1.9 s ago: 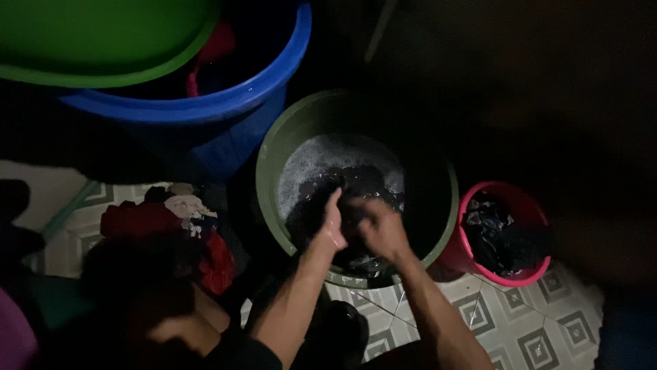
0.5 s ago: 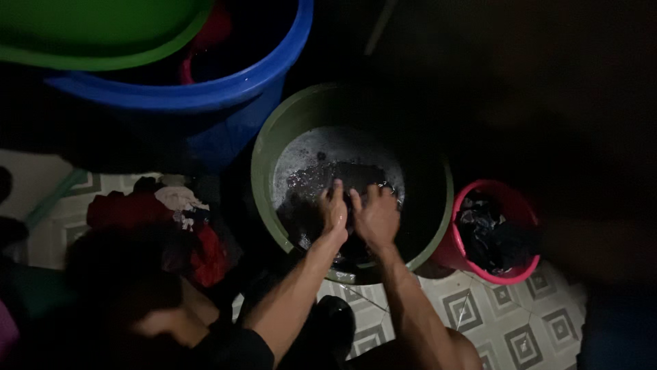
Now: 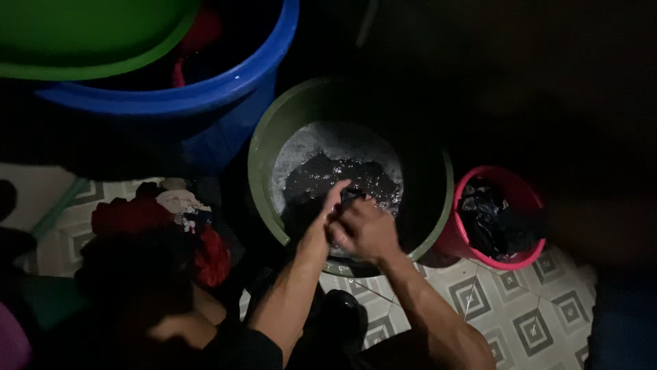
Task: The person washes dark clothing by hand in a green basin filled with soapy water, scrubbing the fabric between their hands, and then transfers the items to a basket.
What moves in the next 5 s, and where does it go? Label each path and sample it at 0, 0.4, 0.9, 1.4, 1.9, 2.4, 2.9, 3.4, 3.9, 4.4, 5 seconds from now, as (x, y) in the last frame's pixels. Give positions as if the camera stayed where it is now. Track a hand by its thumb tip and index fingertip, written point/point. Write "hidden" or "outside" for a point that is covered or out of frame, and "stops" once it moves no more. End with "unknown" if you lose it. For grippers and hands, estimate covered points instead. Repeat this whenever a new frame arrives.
black garment: (349, 208) (352, 197) (348, 205) (348, 197) (348, 200) (354, 182) (349, 207) (361, 208) (370, 203) (342, 188) (400, 209)
left hand: (341, 178)/(361, 189) (357, 188)/(337, 174) (349, 180)/(361, 187) (367, 217)/(359, 204) (342, 182)/(353, 188) (368, 210)/(361, 190) (346, 172)/(358, 177) (365, 194)/(355, 178) (363, 165)/(387, 164) (390, 122)/(403, 109) (356, 165)/(360, 154)
right hand: (339, 226)/(345, 215) (369, 187)/(365, 196) (341, 220)/(344, 203) (367, 180)/(365, 177) (332, 224)/(347, 215) (360, 187)/(373, 169) (332, 227)/(346, 212) (377, 193)/(380, 187) (380, 184)/(396, 157) (387, 151)/(413, 122) (473, 160)/(450, 150)

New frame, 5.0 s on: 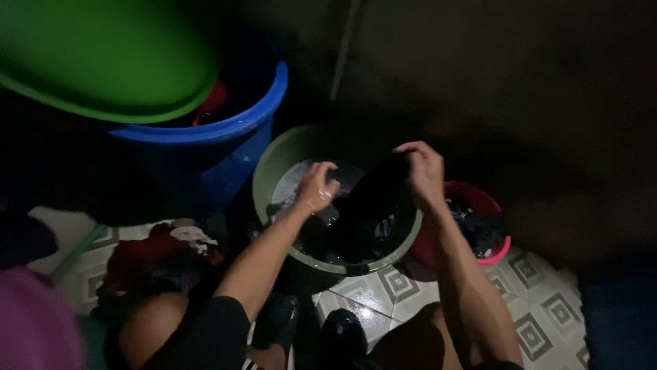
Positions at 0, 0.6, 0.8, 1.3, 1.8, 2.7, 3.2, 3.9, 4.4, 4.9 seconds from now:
black garment: (372, 203) (361, 217) (359, 220) (334, 240) (338, 220) (355, 125) (356, 208) (348, 215) (344, 219) (335, 209)
left hand: (332, 182)/(333, 173) (336, 187)/(343, 179) (327, 204)/(349, 209) (308, 245)/(312, 228) (306, 226)/(308, 213) (296, 49)/(309, 19) (325, 173)/(318, 150) (383, 222)/(384, 208) (332, 201)/(348, 210) (333, 202)/(350, 205)
right hand: (414, 154)/(397, 151) (414, 215)/(399, 210) (394, 217)/(376, 200) (356, 240)/(353, 222) (370, 229)/(364, 208) (465, 74)/(453, 32) (382, 199)/(400, 171) (382, 189)/(364, 188) (335, 247)/(335, 236) (335, 223)/(341, 223)

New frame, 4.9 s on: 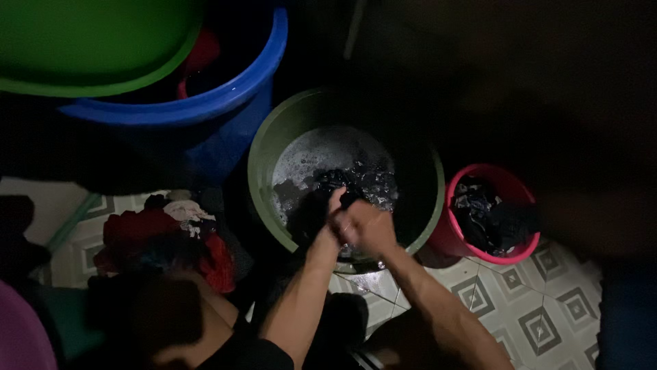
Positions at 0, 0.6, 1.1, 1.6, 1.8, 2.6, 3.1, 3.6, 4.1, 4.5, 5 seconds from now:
black garment: (344, 197) (339, 205) (343, 209) (338, 198) (349, 201) (340, 205) (334, 212) (348, 208) (337, 202) (339, 213) (337, 211)
left hand: (343, 187)/(361, 191) (362, 207)/(355, 205) (332, 180)/(349, 187) (356, 210)/(344, 191) (341, 198)/(350, 197) (322, 185)/(336, 191) (326, 192)/(336, 190) (339, 193)/(356, 199) (340, 196)/(320, 189) (329, 195)/(345, 200) (340, 202)/(333, 199)
right hand: (342, 217)/(349, 217) (362, 194)/(362, 191) (327, 247)/(329, 218) (351, 193)/(354, 185) (358, 199)/(354, 180) (343, 213)/(342, 181) (334, 200)/(337, 204) (354, 196)/(354, 186) (349, 188)/(346, 189) (349, 203)/(346, 186) (346, 192)/(348, 192)

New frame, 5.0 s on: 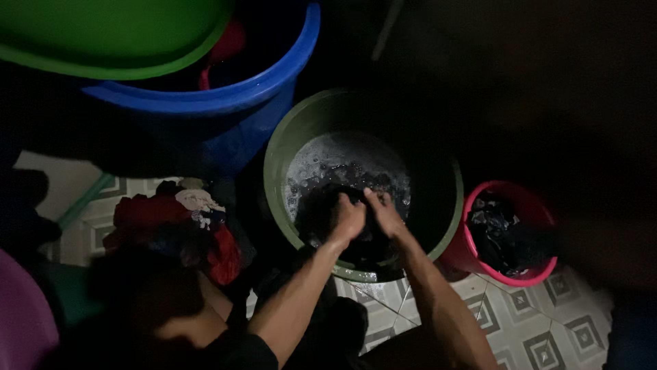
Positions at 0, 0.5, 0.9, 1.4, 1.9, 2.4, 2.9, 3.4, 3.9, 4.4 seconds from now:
black garment: (356, 211) (356, 216) (356, 209) (374, 196) (383, 204) (390, 210) (386, 193) (392, 180) (426, 178) (419, 205)
left hand: (360, 201)/(353, 198) (341, 179)/(367, 188) (346, 193)/(349, 194) (373, 194)/(382, 176) (330, 183)/(329, 160) (347, 181)/(337, 163) (341, 137)/(336, 117) (391, 223)/(383, 149) (384, 219)/(370, 218) (371, 213)/(386, 187)
right hand: (368, 192)/(369, 193) (370, 233)/(353, 208) (366, 195)/(365, 202) (398, 174)/(388, 167) (463, 178)/(467, 168) (463, 182)/(472, 183) (449, 199)/(457, 180) (415, 157)/(409, 157) (489, 148)/(465, 137) (476, 183)/(485, 185)

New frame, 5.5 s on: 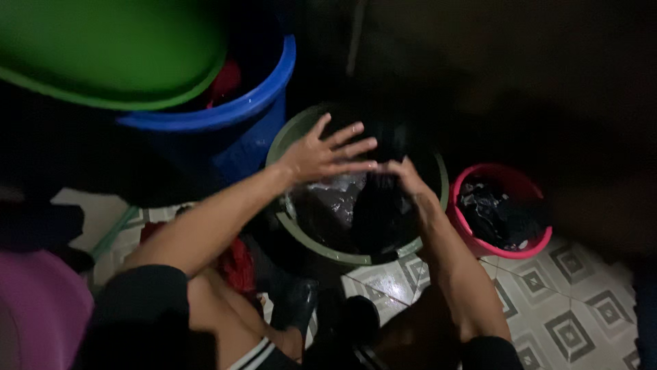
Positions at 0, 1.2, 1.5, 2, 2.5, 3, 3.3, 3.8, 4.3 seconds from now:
black garment: (382, 185) (363, 197) (357, 198) (370, 194) (367, 217) (352, 209) (358, 212) (351, 183) (337, 184)
left hand: (346, 165)/(376, 163) (363, 207)/(370, 211) (354, 196)/(368, 201) (341, 214)/(363, 206) (356, 187)/(351, 184) (355, 217)/(349, 204) (356, 208)/(366, 210) (355, 217)/(361, 188) (345, 197)/(348, 193)
right hand: (384, 171)/(376, 162) (375, 173)/(368, 164) (373, 176)/(367, 165) (363, 199)/(360, 187) (354, 228)/(360, 196) (367, 183)/(357, 177) (371, 184)/(367, 170) (361, 207)/(362, 209) (357, 233)/(357, 213)

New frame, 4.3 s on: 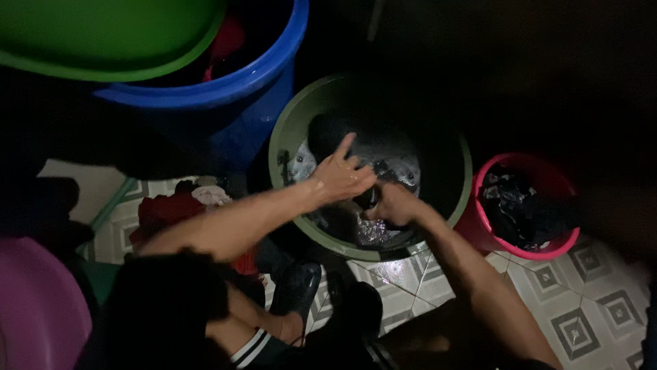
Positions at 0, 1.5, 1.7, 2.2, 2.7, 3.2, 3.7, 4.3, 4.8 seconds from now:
black garment: (351, 164) (493, 247) outside outside outside outside outside hidden hidden
left hand: (357, 180)/(361, 176) (510, 245)/(507, 245) outside/(631, 362) outside outside outside outside (541, 224)/(560, 207) (213, 246)/(203, 225)
right hand: (366, 219)/(369, 198) (505, 250)/(538, 224) outside outside outside outside outside (542, 242)/(569, 233) (232, 231)/(230, 215)

